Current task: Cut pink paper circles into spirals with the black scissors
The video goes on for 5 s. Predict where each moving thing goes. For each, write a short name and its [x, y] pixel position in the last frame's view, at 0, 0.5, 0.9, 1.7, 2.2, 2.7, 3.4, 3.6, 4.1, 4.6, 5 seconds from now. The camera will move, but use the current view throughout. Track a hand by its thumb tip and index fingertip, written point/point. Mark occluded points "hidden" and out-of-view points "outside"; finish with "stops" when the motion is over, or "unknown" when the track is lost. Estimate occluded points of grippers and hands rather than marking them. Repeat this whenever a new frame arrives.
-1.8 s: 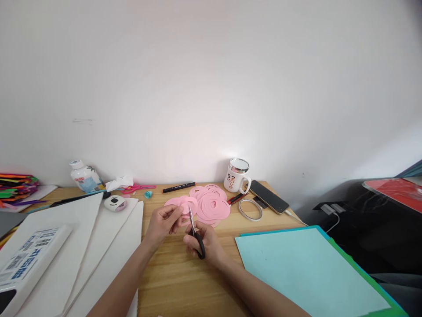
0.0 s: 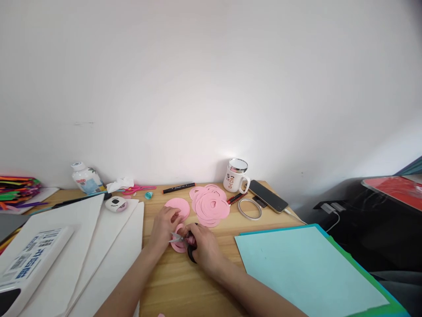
black-handled scissors: [187, 243] [223, 211] [228, 204] [209, 215] [207, 217] [193, 232] [194, 233] [195, 233] stops
pink paper spiral: [180, 240] [214, 206] [210, 203] stops
pink paper circle: [177, 209] [177, 209] [177, 209] [185, 203] [188, 210] [176, 204] [177, 207] [177, 208] [179, 208] stops
left hand: [181, 215]/[181, 214] [182, 218]/[182, 216] [180, 219]/[181, 215] [175, 204]/[174, 203] [193, 217]/[188, 234] [186, 209]/[184, 225] [190, 212]/[188, 225] [189, 212]/[188, 225] [192, 215]/[190, 226] [191, 214]/[189, 226] [189, 213]/[187, 227]
right hand: [191, 243]/[182, 238] [214, 207]/[221, 204] [219, 201]/[228, 195] [196, 216]/[203, 206] [193, 220]/[199, 215] [181, 247]/[187, 229] [182, 241]/[188, 230] [182, 239]/[189, 231] [183, 240]/[191, 226] [183, 237]/[191, 227] [183, 236]/[190, 228]

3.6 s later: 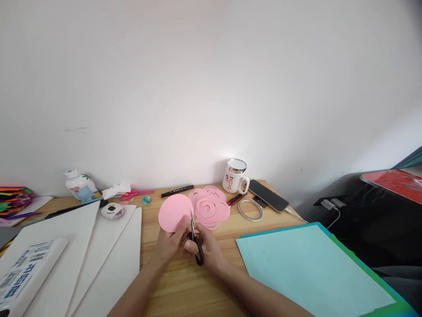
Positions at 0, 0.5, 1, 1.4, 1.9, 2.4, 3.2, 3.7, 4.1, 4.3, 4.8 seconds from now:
pink paper circle: [175, 213] [178, 213] [178, 212] [178, 210] [181, 212] [181, 210] [181, 214] [182, 212] [182, 209] [184, 206] [183, 213]
left hand: [188, 217]/[188, 231] [191, 220]/[190, 231] [190, 219]/[189, 232] [188, 218]/[186, 232] [191, 221]/[189, 228] [189, 220]/[186, 233] [192, 221]/[189, 227] [191, 222]/[187, 231] [188, 220]/[180, 236] [187, 217]/[178, 235] [193, 222]/[190, 230]
right hand: [182, 246]/[189, 237] [183, 248]/[191, 231] [183, 244]/[191, 233] [183, 242]/[190, 233] [185, 242]/[194, 229] [185, 241]/[193, 231] [184, 243]/[191, 232] [185, 241]/[193, 230] stops

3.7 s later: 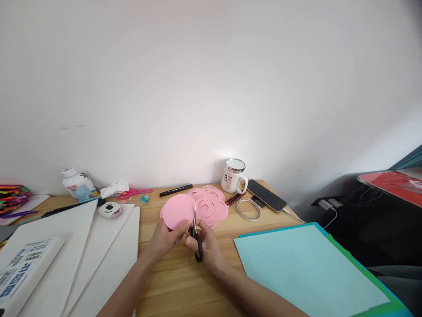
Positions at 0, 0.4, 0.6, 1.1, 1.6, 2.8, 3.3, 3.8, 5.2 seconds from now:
left hand: [189, 222]/[185, 230] [186, 220]/[177, 236] [185, 217]/[175, 235] [191, 222]/[187, 229] [190, 222]/[185, 235] [188, 223]/[183, 228] [186, 221]/[180, 235] [185, 216]/[181, 228] [186, 217]/[177, 231]

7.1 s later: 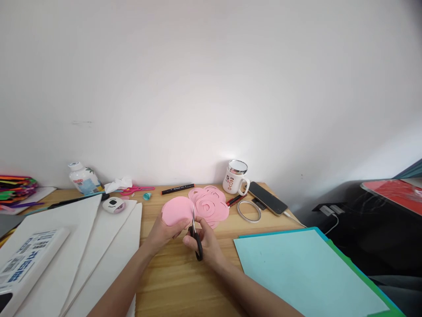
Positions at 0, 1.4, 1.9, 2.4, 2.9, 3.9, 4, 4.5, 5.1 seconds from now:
left hand: [189, 219]/[181, 224] [190, 217]/[179, 234] stops
right hand: [181, 242]/[188, 222] [182, 238]/[189, 222] [185, 235]/[188, 224] [184, 236]/[188, 224] [181, 240]/[189, 222] [184, 235]/[189, 223] [183, 236]/[188, 223] [182, 238]/[191, 221] [184, 234]/[191, 221]

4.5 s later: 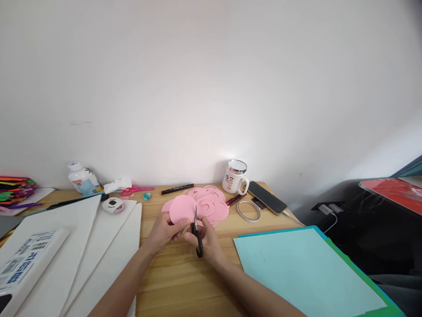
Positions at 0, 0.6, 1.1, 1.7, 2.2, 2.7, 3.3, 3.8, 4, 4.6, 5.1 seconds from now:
left hand: [189, 220]/[177, 235] [188, 218]/[177, 232] [188, 218]/[178, 232] [188, 218]/[176, 233] [187, 216]/[179, 226] [188, 219]/[177, 232] [187, 217]/[177, 231] [188, 215]/[180, 227] [188, 218]/[177, 231] [187, 217]/[179, 227] [187, 215]/[179, 225]

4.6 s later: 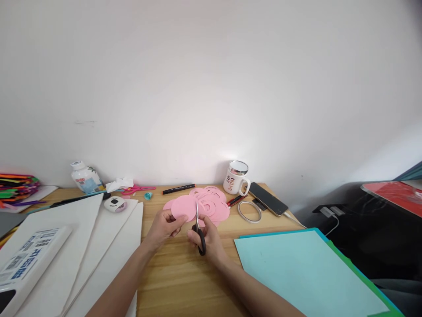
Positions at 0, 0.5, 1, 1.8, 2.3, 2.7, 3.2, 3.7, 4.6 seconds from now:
black-handled scissors: [199, 230] [199, 230] [198, 230] [199, 230] [192, 237] [198, 230] [198, 229] [201, 227] [197, 232]
pink paper circle: [184, 208] [185, 206] [183, 209] [185, 206] [170, 204] [177, 209] [180, 210] [178, 208] [181, 211]
left hand: [189, 217]/[180, 226] [188, 214]/[181, 224] [188, 217]/[179, 229] [187, 212]/[182, 222] [178, 205]/[176, 218] [185, 214]/[180, 230] [186, 217]/[178, 234] [184, 211]/[178, 228] [189, 217]/[188, 224]
right hand: [185, 233]/[193, 220] [185, 233]/[193, 221] [185, 234]/[193, 220] [185, 234]/[192, 221] [181, 250]/[186, 228] [187, 234]/[192, 228] [187, 237]/[192, 229] [190, 233]/[194, 227] [186, 240]/[188, 228]

